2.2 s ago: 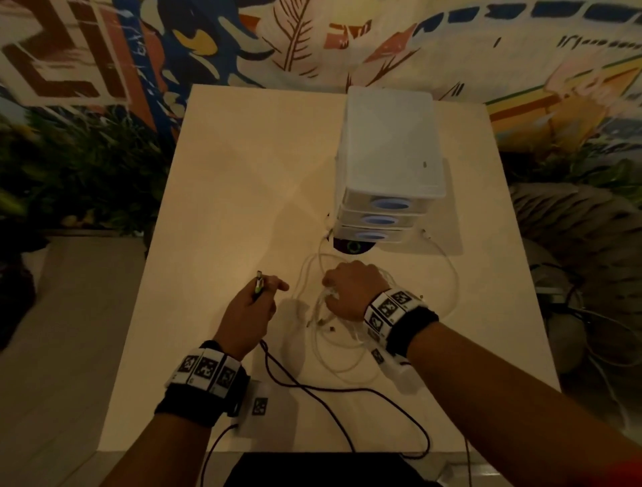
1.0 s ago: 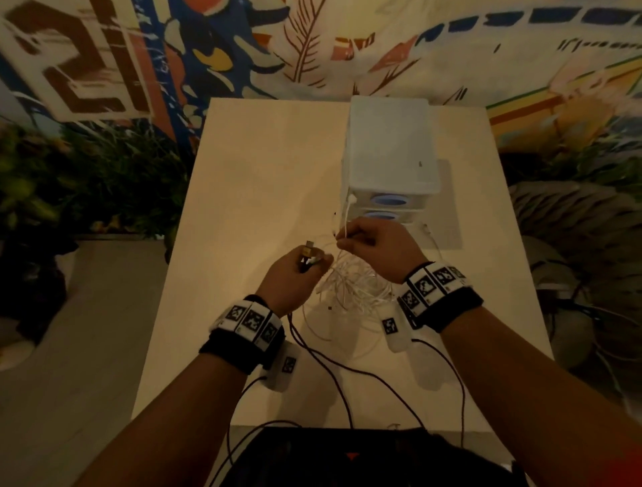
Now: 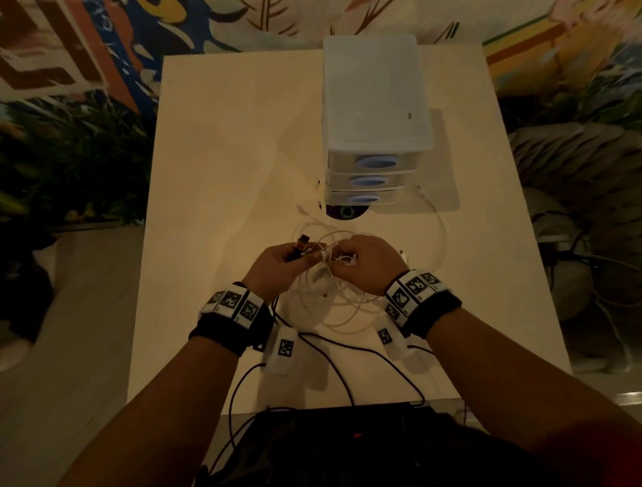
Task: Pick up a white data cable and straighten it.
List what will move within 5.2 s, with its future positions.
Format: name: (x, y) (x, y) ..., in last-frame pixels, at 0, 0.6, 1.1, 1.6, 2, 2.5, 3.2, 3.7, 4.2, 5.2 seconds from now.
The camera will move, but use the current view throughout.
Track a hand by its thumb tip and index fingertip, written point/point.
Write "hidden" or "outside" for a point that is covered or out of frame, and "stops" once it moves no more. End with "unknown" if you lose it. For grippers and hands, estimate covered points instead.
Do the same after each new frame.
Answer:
black cables with metal plugs: (313, 337) (306, 336) (310, 335) (313, 334) (310, 334) (318, 332) (328, 332) (332, 335) (330, 333) (327, 333)
white data cable: (325, 251) (326, 254) (324, 235) (336, 234) (337, 236) (354, 234) (376, 242) (372, 242) (365, 242) (376, 248)
tangled bunch of white cables: (341, 283) (347, 281) (350, 278) (357, 273) (355, 272) (367, 274) (375, 274) (375, 280) (373, 283) (369, 274)
left hand: (316, 251)/(320, 245) (321, 250)/(319, 255) (302, 232)/(301, 238) (309, 230)/(308, 237) (305, 232)/(303, 240) (352, 250)/(351, 235) (366, 255)/(356, 231) (366, 259)/(364, 261) (360, 246)/(357, 252) (333, 233)/(329, 241)
right hand: (328, 263)/(329, 261) (328, 258)/(344, 266) (333, 259)/(354, 271) (362, 245)/(361, 247) (370, 242)/(366, 251) (364, 228)/(359, 247) (380, 242)/(380, 237) (371, 241)/(373, 238) (368, 240)/(363, 234) (421, 256)/(405, 248)

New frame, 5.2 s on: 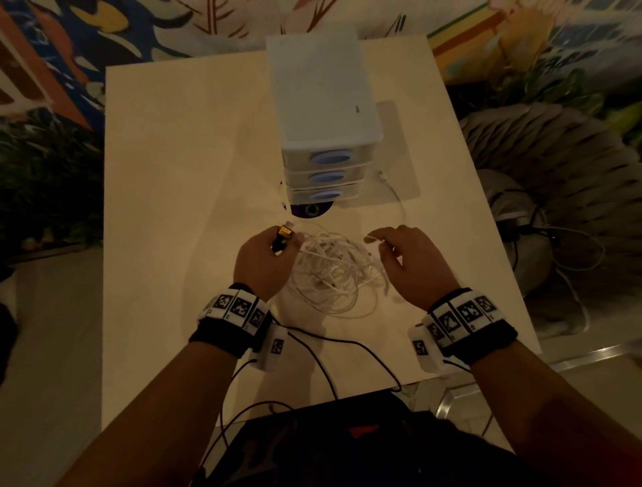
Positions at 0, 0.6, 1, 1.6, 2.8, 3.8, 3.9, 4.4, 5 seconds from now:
black cables with metal plugs: (301, 332) (301, 334) (304, 333) (308, 310) (316, 318) (303, 323) (292, 323) (294, 311) (292, 309)
white data cable: (341, 243) (337, 240) (334, 231) (363, 182) (298, 284) (316, 316) (314, 314) (322, 234) (322, 217)
tangled bunch of white cables: (331, 269) (337, 266) (351, 264) (351, 264) (351, 264) (340, 261) (335, 261) (332, 259) (337, 258)
left hand: (297, 233)/(295, 241) (300, 245)/(289, 229) (315, 239)/(312, 249) (290, 203)/(299, 217) (343, 250)/(333, 273) (326, 288)/(321, 266) (302, 291)/(309, 264) (310, 224)/(313, 221) (281, 214)/(282, 219)
right hand: (384, 246)/(368, 239) (381, 238)/(391, 257) (361, 225)/(348, 246) (388, 229)/(383, 232) (339, 305)/(326, 301) (342, 234)/(335, 232) (343, 234)/(335, 232) (338, 235)/(330, 231) (359, 226)/(370, 245)

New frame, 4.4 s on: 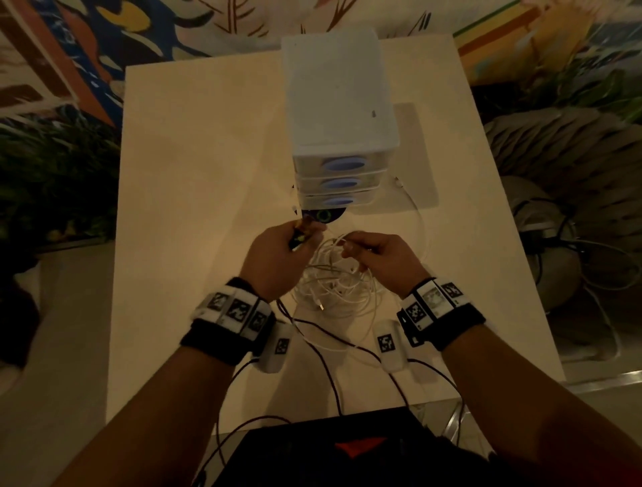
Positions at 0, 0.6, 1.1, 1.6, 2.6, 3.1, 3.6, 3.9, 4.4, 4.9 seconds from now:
black cables with metal plugs: (299, 323) (296, 321) (297, 322) (304, 321) (300, 303) (297, 311) (300, 305) (303, 309) (289, 310) (272, 323)
white data cable: (331, 243) (333, 225) (328, 217) (320, 227) (325, 224) (331, 223) (338, 236) (348, 240) (334, 241) (262, 222)
tangled bunch of white cables: (336, 279) (341, 281) (341, 281) (341, 281) (341, 281) (341, 281) (341, 281) (341, 281) (352, 271) (353, 273)
left hand: (319, 233)/(323, 229) (290, 221)/(291, 226) (278, 218)/(281, 224) (326, 224)/(330, 223) (308, 212)/(315, 215) (291, 220)/(297, 222) (310, 236)/(314, 234) (321, 248)/(326, 242) (285, 226)/(297, 238) (241, 249)/(234, 286)
right hand: (348, 244)/(340, 240) (371, 236)/(381, 255) (357, 244)/(349, 258) (330, 240)/(325, 250) (351, 262)/(344, 263) (374, 236)/(364, 233) (376, 241)/(374, 247) (388, 232)/(371, 229) (371, 251)/(373, 248) (319, 258)/(319, 231)

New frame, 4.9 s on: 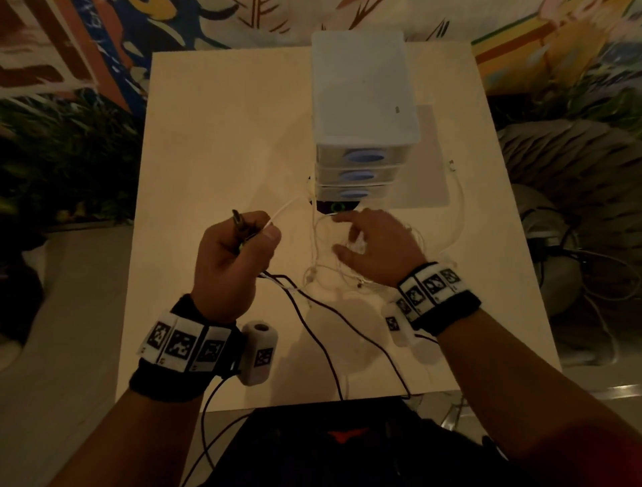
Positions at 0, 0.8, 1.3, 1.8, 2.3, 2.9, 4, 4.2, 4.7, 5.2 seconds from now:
black cables with metal plugs: (298, 294) (297, 325) (305, 296) (284, 299) (309, 296) (283, 289) (235, 365) (248, 358) (284, 346) (296, 337)
white data cable: (295, 199) (319, 258) (325, 230) (305, 181) (321, 236) (291, 191) (302, 257) (305, 240) (518, 273) (492, 319)
left hand: (273, 223)/(265, 256) (317, 235)/(307, 242) (316, 222)/(295, 247) (288, 203)/(258, 235) (320, 213)/(304, 241) (255, 177)/(242, 217) (296, 266)/(269, 294) (314, 259)/(298, 285) (362, 245)/(354, 255) (314, 236)/(330, 236)
right hand: (335, 245)/(336, 219) (323, 266)/(318, 263) (331, 251)/(331, 250) (344, 243)/(340, 240) (328, 255)/(330, 256) (362, 227)/(352, 234) (323, 289)/(320, 257) (310, 243)/(325, 281) outside outside/(624, 376)

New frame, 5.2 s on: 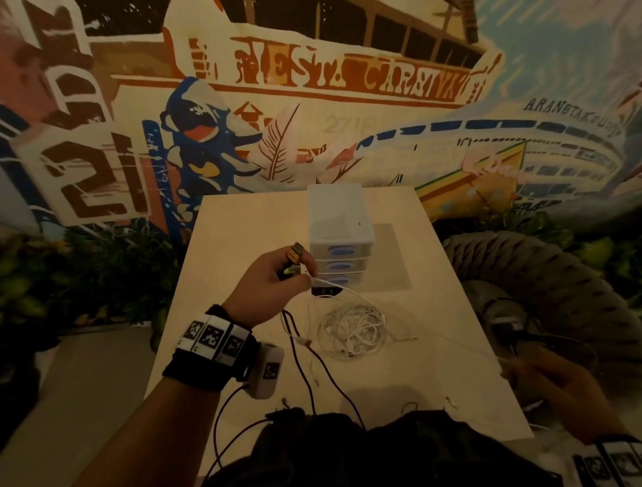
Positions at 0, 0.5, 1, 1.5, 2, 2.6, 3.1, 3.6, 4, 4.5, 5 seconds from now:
black cables with metal plugs: (295, 335) (331, 341) (293, 351) (298, 347) (335, 328) (342, 333) (324, 319) (312, 329) (321, 338) (315, 340) (317, 312)
white data cable: (406, 321) (380, 292) (373, 254) (363, 324) (358, 272) (349, 340) (324, 319) (309, 338) (321, 358) (329, 354) (317, 312)
left hand: (306, 277)/(313, 274) (359, 284)/(359, 286) (321, 283)/(327, 291) (325, 277)/(327, 279) (345, 246)/(358, 254) (292, 220)/(310, 261) (265, 228)/(235, 231) (289, 229)/(311, 232) (331, 272)/(337, 281) (328, 242)/(346, 285) (302, 235)/(303, 296)
right hand: (524, 368)/(510, 371) (352, 307)/(343, 276) (435, 223)/(422, 251) (413, 380)/(409, 381) (352, 274)/(351, 305) (317, 279)/(308, 272) (399, 389)/(428, 416) (430, 432)/(421, 399) (280, 246)/(274, 199) (297, 247)/(303, 192) (310, 288)/(311, 316)

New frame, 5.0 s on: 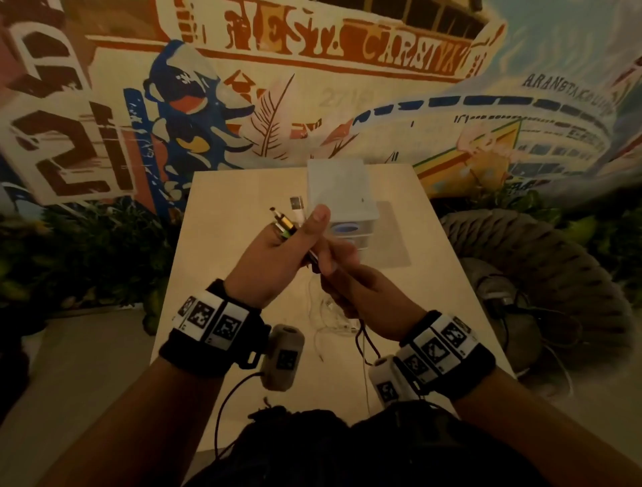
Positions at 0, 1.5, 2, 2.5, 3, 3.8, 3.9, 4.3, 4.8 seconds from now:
black cables with metal plugs: (336, 286) (332, 325) (344, 324) (345, 322) (339, 336) (337, 341) (336, 338) (340, 344) (330, 341)
white data cable: (336, 286) (338, 333) (348, 329) (351, 329) (342, 341) (340, 352) (339, 351) (342, 354) (333, 352)
tangled bunch of white cables: (339, 313) (339, 313) (339, 313) (366, 303) (365, 306) (365, 298) (364, 297) (368, 298) (365, 293)
white data cable: hidden (403, 304) (410, 267) (405, 245) (394, 227) (379, 246) (378, 254) (368, 253) (359, 243)
left hand: (323, 206)/(324, 269) (330, 261)/(326, 285) (351, 267)/(361, 285) (353, 263)/(362, 263) (360, 276)/(357, 293) (348, 277)/(349, 287) (348, 276)/(348, 288) (364, 302)/(355, 298) (345, 283)/(332, 277)
right hand: (327, 262)/(325, 291) (404, 317)/(405, 313) (423, 283)/(417, 282) (428, 249)/(425, 248) (416, 205)/(409, 208) (396, 247)/(391, 245) (393, 261)/(391, 257) (369, 246)/(369, 248) (364, 226)/(362, 231)

